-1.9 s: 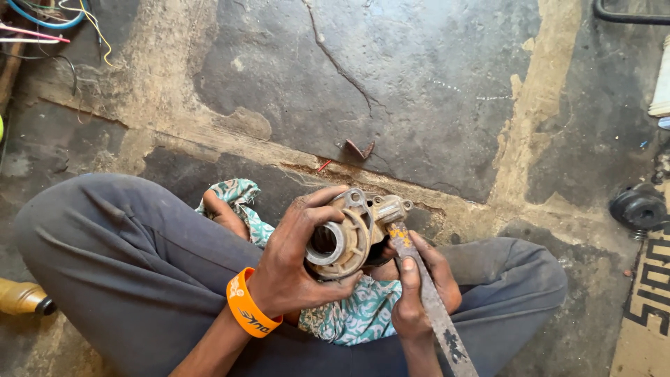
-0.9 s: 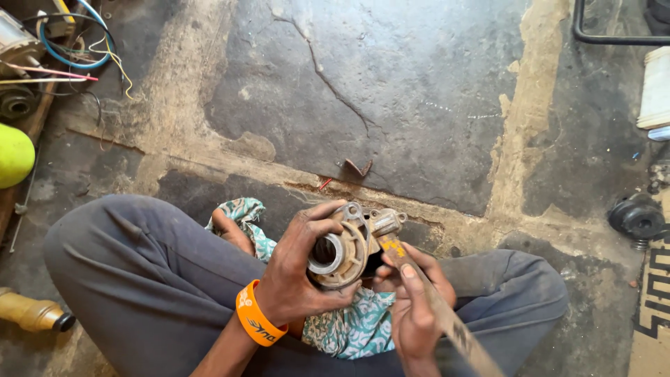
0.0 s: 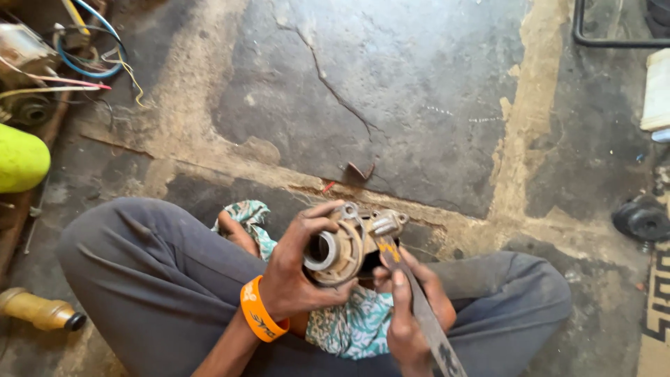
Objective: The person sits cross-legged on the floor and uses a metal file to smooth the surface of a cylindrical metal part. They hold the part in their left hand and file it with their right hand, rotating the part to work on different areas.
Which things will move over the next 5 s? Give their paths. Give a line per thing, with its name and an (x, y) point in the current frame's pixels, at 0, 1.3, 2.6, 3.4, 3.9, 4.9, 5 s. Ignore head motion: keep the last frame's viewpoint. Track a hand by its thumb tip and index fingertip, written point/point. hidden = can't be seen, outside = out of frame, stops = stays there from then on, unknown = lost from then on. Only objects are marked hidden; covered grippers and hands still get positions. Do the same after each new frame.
cylindrical metal motor housing: (345, 246) (357, 245) (349, 286) (394, 252) (398, 253) (395, 247) (393, 248)
flat metal file with yellow paint: (421, 309) (480, 292) hidden (521, 310) (485, 315) (469, 319) (473, 315)
left hand: (354, 282)/(338, 226) (359, 282)/(337, 201) (352, 356)/(389, 254) (408, 291)/(395, 214) (418, 286)/(407, 206) (411, 271)/(394, 213) (407, 269)/(391, 213)
right hand: (402, 274)/(406, 251) (431, 241)/(421, 225) (455, 207)/(454, 192) (517, 302)/(514, 284) (477, 290)/(462, 277) (462, 298)/(462, 260) (464, 294)/(466, 261)

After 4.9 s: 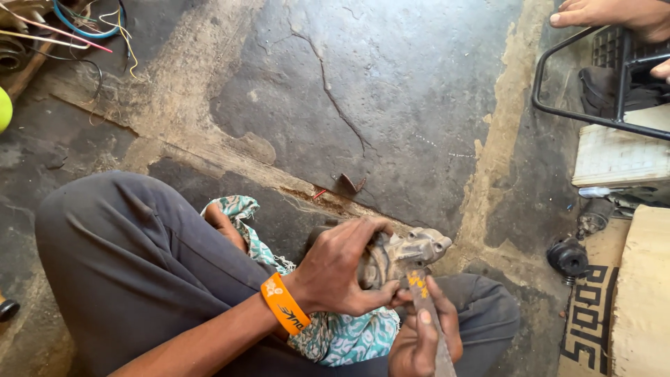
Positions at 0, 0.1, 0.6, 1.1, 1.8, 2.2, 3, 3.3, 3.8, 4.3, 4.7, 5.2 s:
flat metal file with yellow paint: (433, 331) (437, 328) (437, 328) (434, 330) (424, 330) (435, 330) (451, 326) (447, 327) (444, 328) (443, 329) (433, 328) (425, 327)
left hand: (396, 282)/(387, 227) (394, 280)/(384, 226) (384, 258)/(387, 223) (385, 258)/(388, 223) (379, 258)/(383, 223) (380, 258)/(383, 223) (385, 257)/(387, 221) stops
right hand: (429, 311)/(431, 277) (432, 308)/(434, 279) (434, 308)/(434, 277) (427, 303)/(424, 272) (419, 304)/(419, 273) (425, 304)/(422, 274) (434, 297)/(429, 270) (433, 298)/(431, 269) (431, 298)/(425, 270) (430, 300)/(426, 269) (424, 298)/(422, 268) (421, 296)/(424, 268)

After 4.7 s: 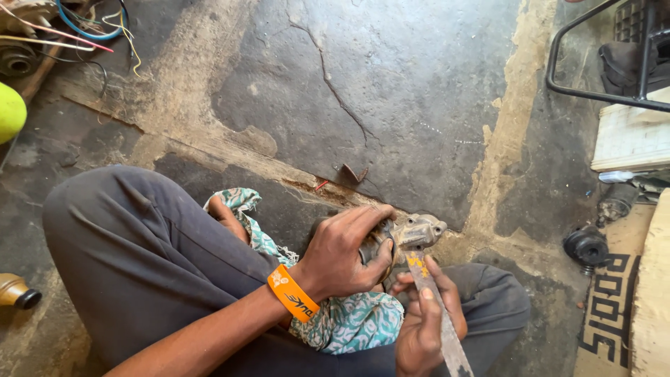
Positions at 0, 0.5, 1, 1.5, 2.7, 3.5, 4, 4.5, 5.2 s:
flat metal file with yellow paint: (440, 317) (432, 316) (432, 313) (449, 308) (440, 310) (429, 318) (432, 315) (438, 314) (455, 316)
left hand: (388, 244)/(389, 210) (389, 243)/(390, 208) (390, 242)/(394, 209) (390, 243)/(392, 207) (391, 240)/(394, 205) (394, 240)/(396, 207) (396, 239)/(397, 203) (395, 252)/(391, 195) (386, 294)/(400, 216)

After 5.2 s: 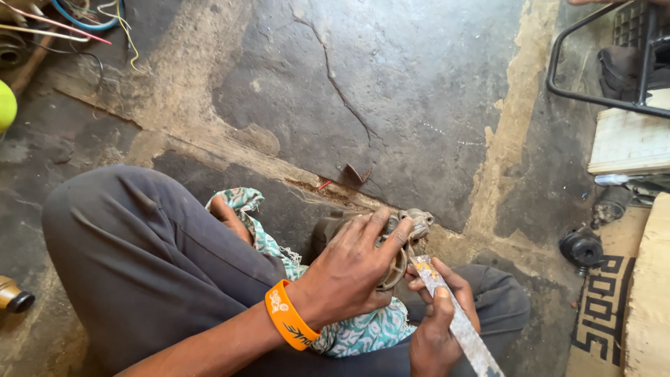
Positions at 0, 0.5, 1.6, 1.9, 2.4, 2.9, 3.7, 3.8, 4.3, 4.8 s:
cylindrical metal motor housing: (383, 249) (382, 251) (383, 250) (382, 250) (384, 250) (384, 250) (382, 248) (383, 250) (382, 252) (370, 259)
flat metal file with yellow paint: (456, 317) (450, 319) (452, 318) (457, 313) (443, 318) (441, 319) (449, 318) (451, 320) (452, 321) (484, 301)
left hand: (388, 295)/(404, 218) (389, 300)/(407, 219) (387, 292)/(410, 217) (386, 292)/(410, 218) (389, 291)/(410, 219) (389, 291)/(411, 218) (389, 289)/(411, 217) (388, 289)/(410, 216) (388, 294)/(412, 219) (362, 209)/(349, 174)
right hand: (443, 289)/(434, 263) (437, 286)/(430, 264) (438, 282)/(431, 260) (439, 277)/(432, 256) (435, 283)/(433, 263) (434, 284)/(432, 263) (438, 280)/(432, 260) (438, 280)/(432, 261) (447, 287)/(441, 266) (458, 255)/(449, 239)

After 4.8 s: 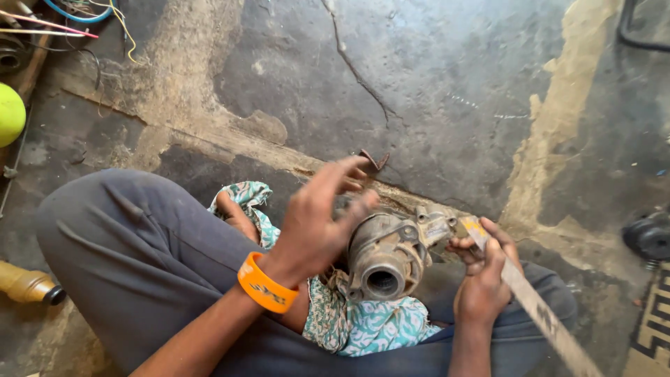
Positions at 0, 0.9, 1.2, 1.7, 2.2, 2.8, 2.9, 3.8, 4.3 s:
cylindrical metal motor housing: (387, 254) (384, 273) (382, 276) (372, 269) (388, 258) (394, 243) (394, 243) (394, 247) (393, 250)
flat metal file with yellow paint: (526, 295) (504, 328) (505, 349) (467, 370) (505, 345) (471, 321) (475, 319) (485, 327) (480, 323)
left hand: (377, 200)/(364, 159) (368, 243)/(358, 221) (368, 249)/(359, 230) (370, 261)/(357, 239) (392, 248)/(393, 211) (400, 216)/(408, 205) (400, 215)/(408, 206) (402, 221)/(404, 215) (402, 223)/(404, 215)
right hand: (495, 244)/(486, 225) (476, 297)/(461, 283) (481, 316)/(466, 308) (481, 353)/(456, 338) (483, 318)/(465, 290) (454, 269)/(449, 247) (454, 263)/(451, 242) (462, 267)/(454, 246) (464, 272)/(454, 253)

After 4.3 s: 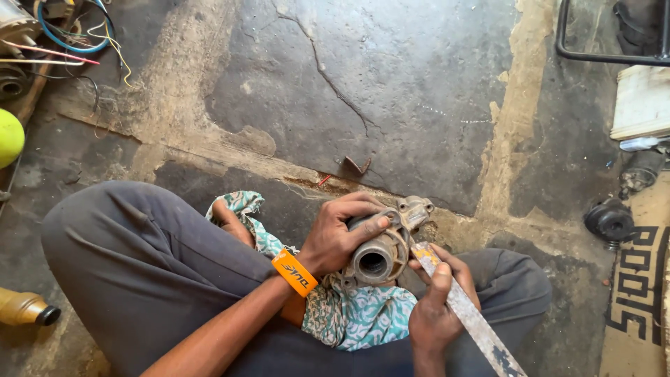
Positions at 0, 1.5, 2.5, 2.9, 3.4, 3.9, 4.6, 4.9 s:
flat metal file with yellow paint: (465, 311) (459, 312) (456, 312) (459, 312) (454, 311) (453, 313) (447, 312) (446, 314)
right hand: (445, 265)/(436, 250) (435, 264)/(416, 266) (435, 264)/(415, 266) (441, 268)/(422, 267) (432, 265)/(415, 267) (433, 268)/(419, 268) (429, 267)/(416, 266) (427, 265)/(413, 267)

